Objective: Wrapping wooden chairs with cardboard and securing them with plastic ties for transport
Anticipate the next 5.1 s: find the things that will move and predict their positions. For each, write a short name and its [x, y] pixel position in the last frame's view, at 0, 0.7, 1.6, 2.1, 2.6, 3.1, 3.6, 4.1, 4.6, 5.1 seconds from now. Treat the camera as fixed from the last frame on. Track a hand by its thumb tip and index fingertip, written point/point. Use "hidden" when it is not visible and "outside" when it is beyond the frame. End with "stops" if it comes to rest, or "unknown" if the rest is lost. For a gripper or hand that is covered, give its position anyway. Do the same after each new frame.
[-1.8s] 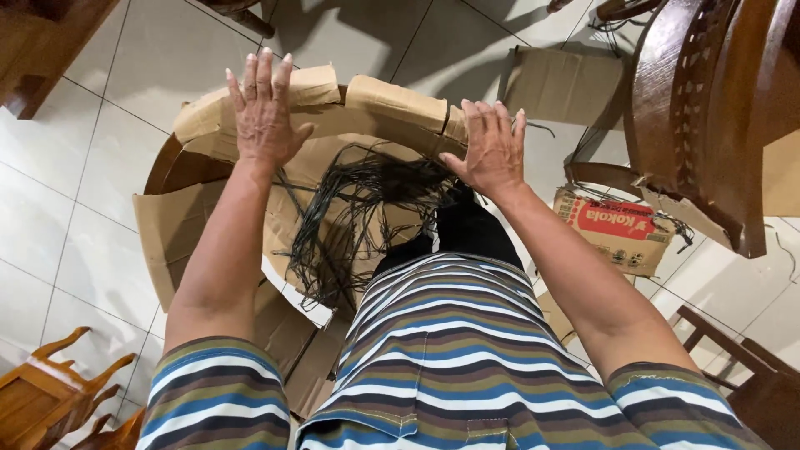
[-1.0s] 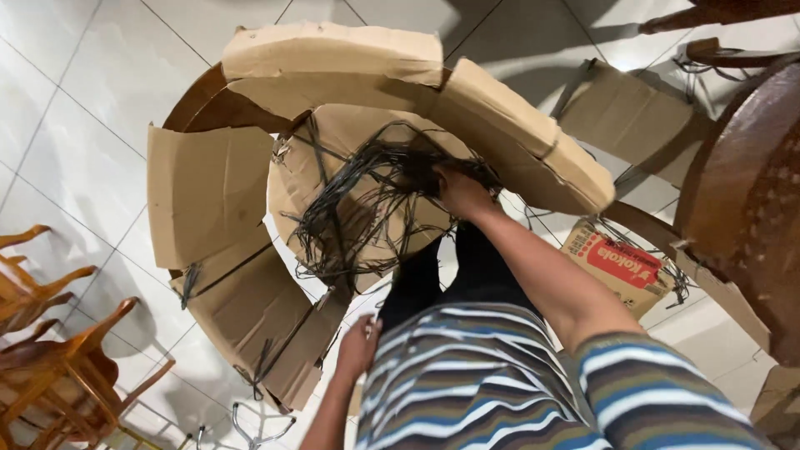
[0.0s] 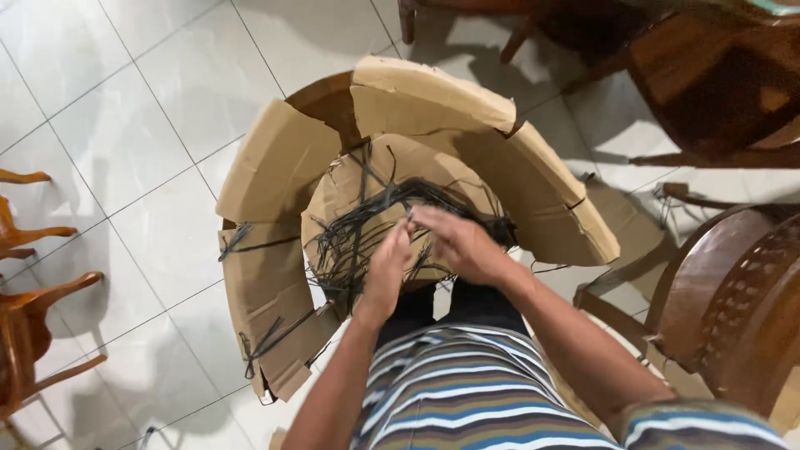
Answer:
black plastic tie strand: [410, 215] [426, 235] [456, 253] [504, 253] [527, 289] [513, 239] [505, 209] [500, 189] [533, 209] [570, 204]
left hand: [403, 229]/[407, 219] [298, 155]/[322, 177] [285, 161]/[315, 186] [392, 197]/[392, 190] [490, 289]/[489, 301] [453, 223]/[458, 230] [474, 213]/[474, 220] [470, 222]/[466, 231] [474, 235]/[467, 244] [554, 197]/[544, 209]
right hand: [442, 238]/[412, 213] [537, 259]/[528, 271] [641, 297]/[626, 302] [617, 314]/[603, 321] [577, 290]/[562, 299] [673, 270]/[666, 262] [594, 213]/[585, 209] [516, 193]/[511, 210] [576, 205]/[565, 202] [592, 195]/[588, 190]

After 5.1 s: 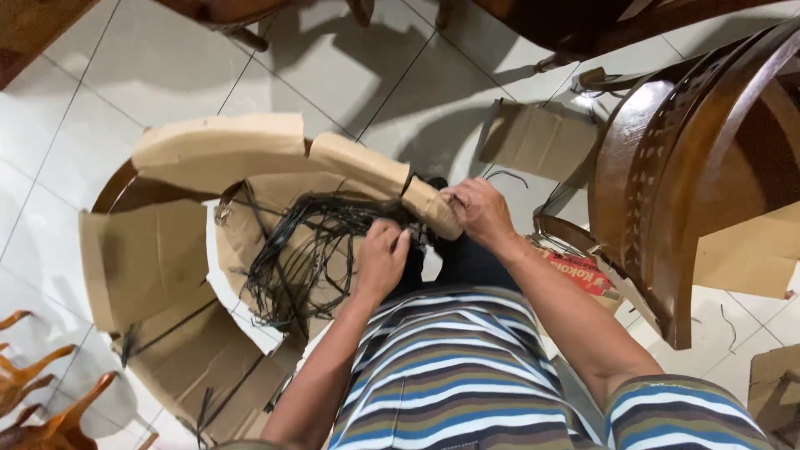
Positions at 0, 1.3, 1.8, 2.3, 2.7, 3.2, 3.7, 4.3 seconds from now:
black plastic tie strand: [428, 222] [421, 216] [417, 212] [416, 209] [406, 203] [409, 204] [407, 213] [418, 214]
left hand: [402, 230]/[403, 241] [421, 223]/[421, 227] [421, 220]/[424, 225] [414, 212]/[411, 210] [411, 206]/[408, 203] [402, 201]/[398, 198] [399, 220]/[392, 209] [419, 217]/[418, 215]
right hand: [448, 199]/[444, 195] [424, 220]/[429, 214] [419, 213]/[408, 201] [423, 210]/[421, 209] [421, 213]/[413, 208] [418, 218]/[420, 216] stops

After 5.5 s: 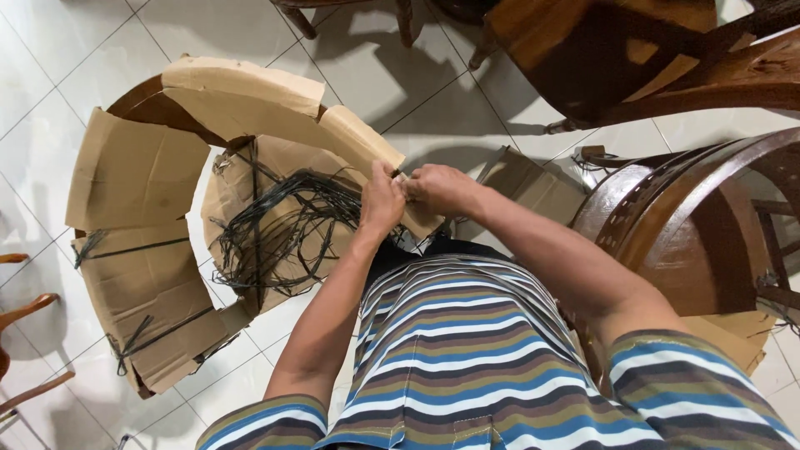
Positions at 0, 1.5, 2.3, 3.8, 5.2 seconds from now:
black plastic tie strand: [405, 185] [411, 188] [411, 196] [427, 193] [427, 193]
left hand: [397, 182]/[394, 173] [411, 203]/[407, 202] [407, 208]/[402, 211] [371, 243]/[363, 248] [304, 284]/[304, 292]
right hand: [416, 197]/[417, 196] [416, 183]/[424, 184] [420, 187]/[428, 191] [505, 220]/[509, 223] [422, 376]/[416, 375]

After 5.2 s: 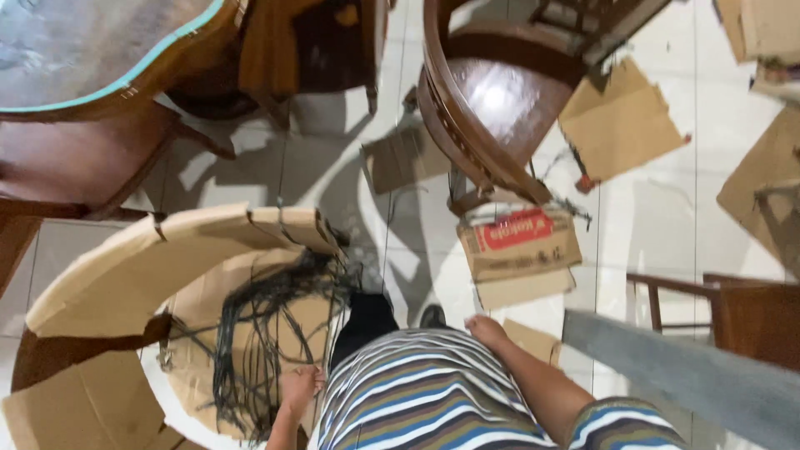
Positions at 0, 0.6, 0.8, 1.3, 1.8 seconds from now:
left hand: [313, 365]/[319, 370] [336, 363]/[337, 371] [371, 358]/[372, 362] outside outside/[444, 444]
right hand: [467, 323]/[467, 329] [501, 372]/[499, 372] [503, 375]/[504, 370] [525, 337]/[525, 337] [475, 306]/[470, 305]

